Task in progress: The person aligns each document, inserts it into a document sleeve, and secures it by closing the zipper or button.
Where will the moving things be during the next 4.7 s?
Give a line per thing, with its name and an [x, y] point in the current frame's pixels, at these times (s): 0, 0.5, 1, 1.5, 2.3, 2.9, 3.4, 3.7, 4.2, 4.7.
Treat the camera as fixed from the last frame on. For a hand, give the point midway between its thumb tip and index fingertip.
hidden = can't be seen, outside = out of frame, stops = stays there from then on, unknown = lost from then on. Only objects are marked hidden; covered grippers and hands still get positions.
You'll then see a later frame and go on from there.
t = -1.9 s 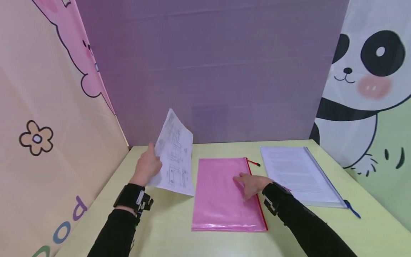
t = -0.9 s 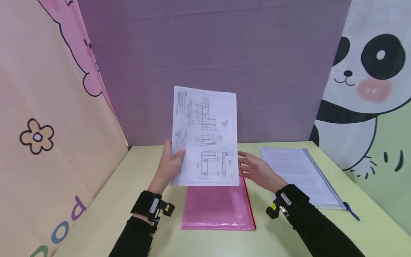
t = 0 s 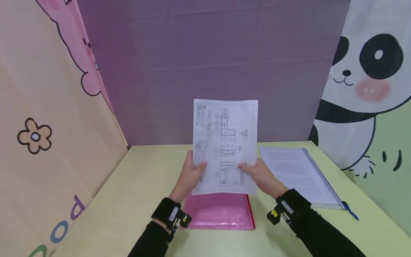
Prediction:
white technical drawing document: [225, 147] [240, 146] [251, 149] [260, 150] [254, 149] [257, 149] [258, 155] [251, 158] stops
pink zippered document sleeve: [218, 195] [217, 192] [201, 193] [191, 190] [187, 189] stops
left hand: [206, 155] [225, 192] [215, 200] [202, 198] [212, 200] stops
right hand: [236, 160] [252, 158] [261, 160] [271, 162] [266, 161] [268, 159] [267, 165] [260, 168] stops

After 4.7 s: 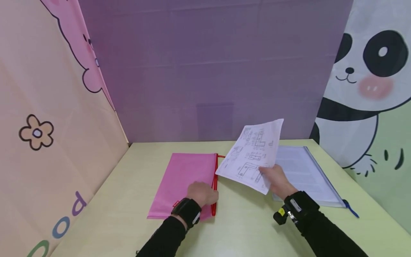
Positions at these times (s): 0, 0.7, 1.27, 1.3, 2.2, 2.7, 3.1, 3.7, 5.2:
white technical drawing document: [253, 156] [252, 160] [244, 165] [244, 165] [243, 181] [241, 181] [236, 182] [231, 183] [222, 183]
right hand: [260, 165] [261, 169] [253, 174] [252, 174] [250, 186] [248, 187] [244, 188] stops

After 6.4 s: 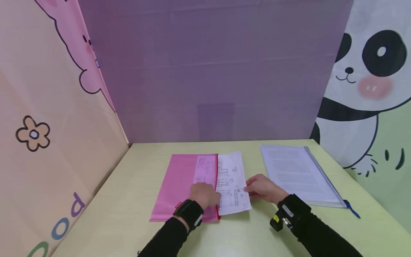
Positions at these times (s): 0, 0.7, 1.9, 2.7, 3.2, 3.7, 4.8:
white technical drawing document: [220, 183] [213, 183] [214, 183] [205, 183] [205, 183] [204, 182] [197, 183]
right hand: [244, 189] [238, 190] [239, 193] [230, 193] [230, 192] [229, 192] [223, 191]

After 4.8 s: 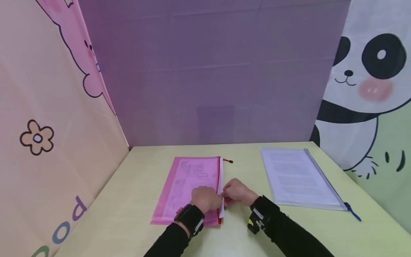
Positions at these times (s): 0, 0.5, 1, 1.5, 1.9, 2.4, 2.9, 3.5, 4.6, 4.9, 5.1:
white technical drawing document: [197, 188] [197, 188] [194, 188] [192, 188] [192, 188] [195, 188] [200, 187] [209, 185] stops
pink zippered document sleeve: [191, 188] [191, 189] [192, 188] [192, 188] [191, 188] [194, 188] [199, 187] [209, 185] stops
right hand: [224, 196] [223, 198] [222, 198] [220, 198] [219, 198] [229, 192] [244, 185] [256, 177] [260, 181] [259, 181] [262, 184]

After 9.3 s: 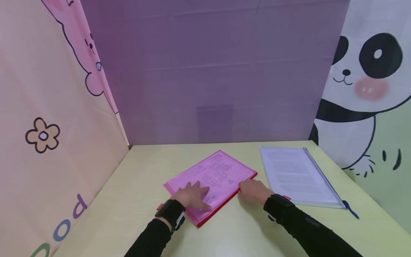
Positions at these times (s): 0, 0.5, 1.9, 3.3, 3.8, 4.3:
right hand: [242, 193] [242, 192] [237, 192] [237, 194] [235, 200] [236, 203]

